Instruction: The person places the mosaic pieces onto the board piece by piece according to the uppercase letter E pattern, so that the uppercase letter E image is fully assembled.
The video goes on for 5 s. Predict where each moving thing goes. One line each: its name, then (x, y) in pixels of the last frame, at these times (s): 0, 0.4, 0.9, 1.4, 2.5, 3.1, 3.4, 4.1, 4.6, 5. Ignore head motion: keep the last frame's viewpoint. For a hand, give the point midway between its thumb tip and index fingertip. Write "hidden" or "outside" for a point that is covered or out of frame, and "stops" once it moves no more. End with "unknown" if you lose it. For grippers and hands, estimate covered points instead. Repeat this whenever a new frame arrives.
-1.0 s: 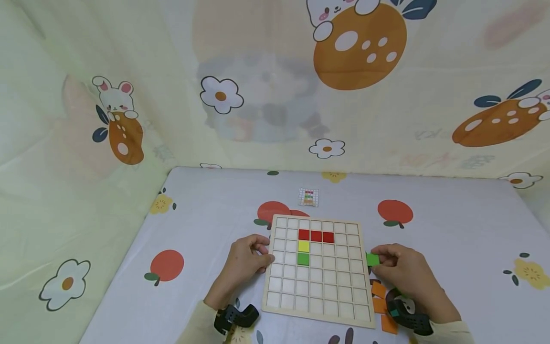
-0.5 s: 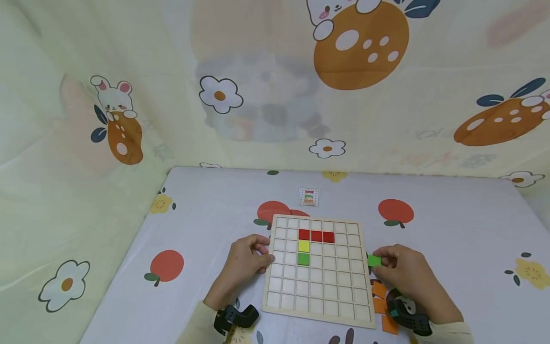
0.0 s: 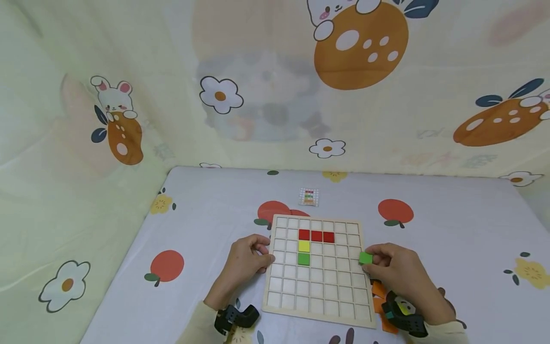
green square tile: (365, 258) (348, 263) (331, 261) (320, 259) stops
right hand: (371, 259) (354, 264) (338, 262) (327, 259) (325, 259) (325, 259) (326, 256) (400, 270) (405, 284) (403, 279)

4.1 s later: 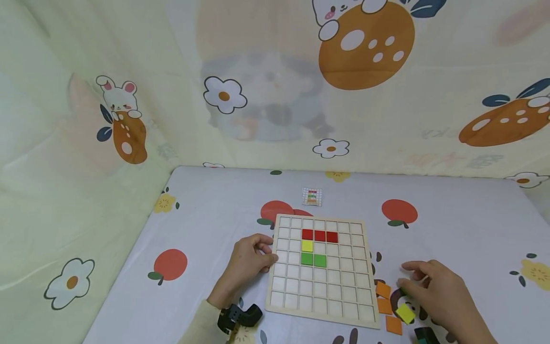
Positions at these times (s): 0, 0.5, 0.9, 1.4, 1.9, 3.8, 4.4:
green square tile: (409, 289) (408, 288) (406, 285) (394, 276) (386, 274) (337, 262) (334, 261)
right hand: (404, 270) (409, 285) (407, 280) (398, 268) (391, 272) (342, 262) (341, 261)

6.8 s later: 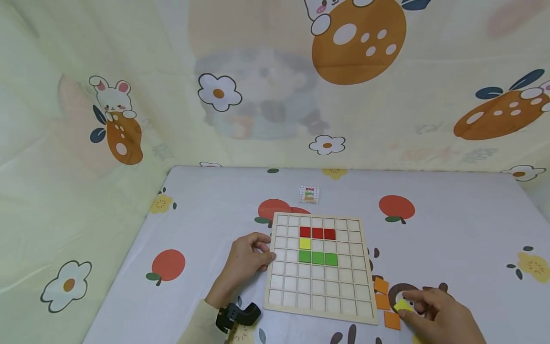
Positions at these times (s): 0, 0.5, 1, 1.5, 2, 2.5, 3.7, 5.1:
yellow square tile: (403, 307) (397, 311) (402, 313) (400, 303) (401, 298) (382, 289) (309, 269) (305, 269)
right hand: (404, 300) (404, 306) (403, 311) (404, 297) (404, 295) (385, 288) (316, 270) (312, 269)

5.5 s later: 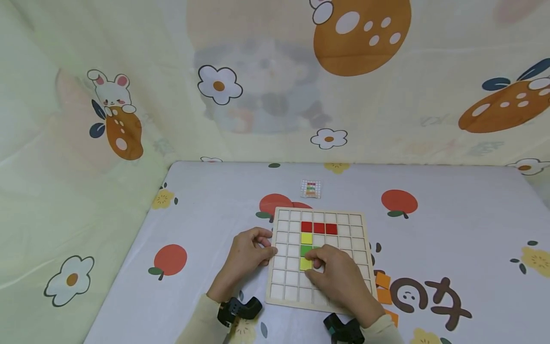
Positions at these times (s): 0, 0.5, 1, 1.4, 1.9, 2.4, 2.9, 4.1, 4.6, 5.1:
orange square tile: (393, 318) (393, 318) (393, 318) (393, 318) (393, 318) (390, 318) (389, 319) (376, 307) (336, 291) (312, 279)
right hand: (314, 263) (313, 263) (355, 265) (387, 277) (391, 307) (393, 313) (393, 311) (379, 306) (342, 289) (320, 279)

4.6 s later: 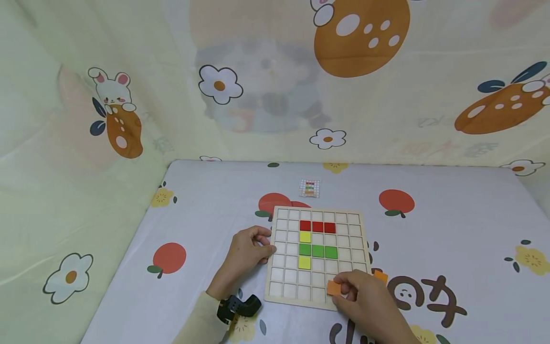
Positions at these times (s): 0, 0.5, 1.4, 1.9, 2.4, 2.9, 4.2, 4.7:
orange square tile: (334, 289) (311, 277) (304, 276) stops
right hand: (340, 287) (319, 277) (311, 276) (311, 276) (332, 268) (379, 267) (383, 273) (386, 277)

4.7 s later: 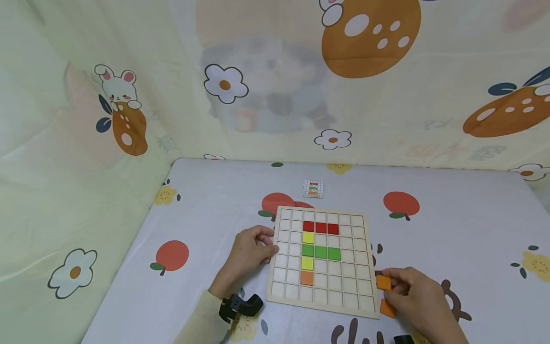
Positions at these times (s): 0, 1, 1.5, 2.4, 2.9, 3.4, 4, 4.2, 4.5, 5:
orange square tile: (383, 283) (340, 280) (325, 280) stops
right hand: (389, 279) (349, 279) (334, 279) (330, 278) (329, 280) (332, 279) (382, 290) (387, 296) (388, 303) (390, 304)

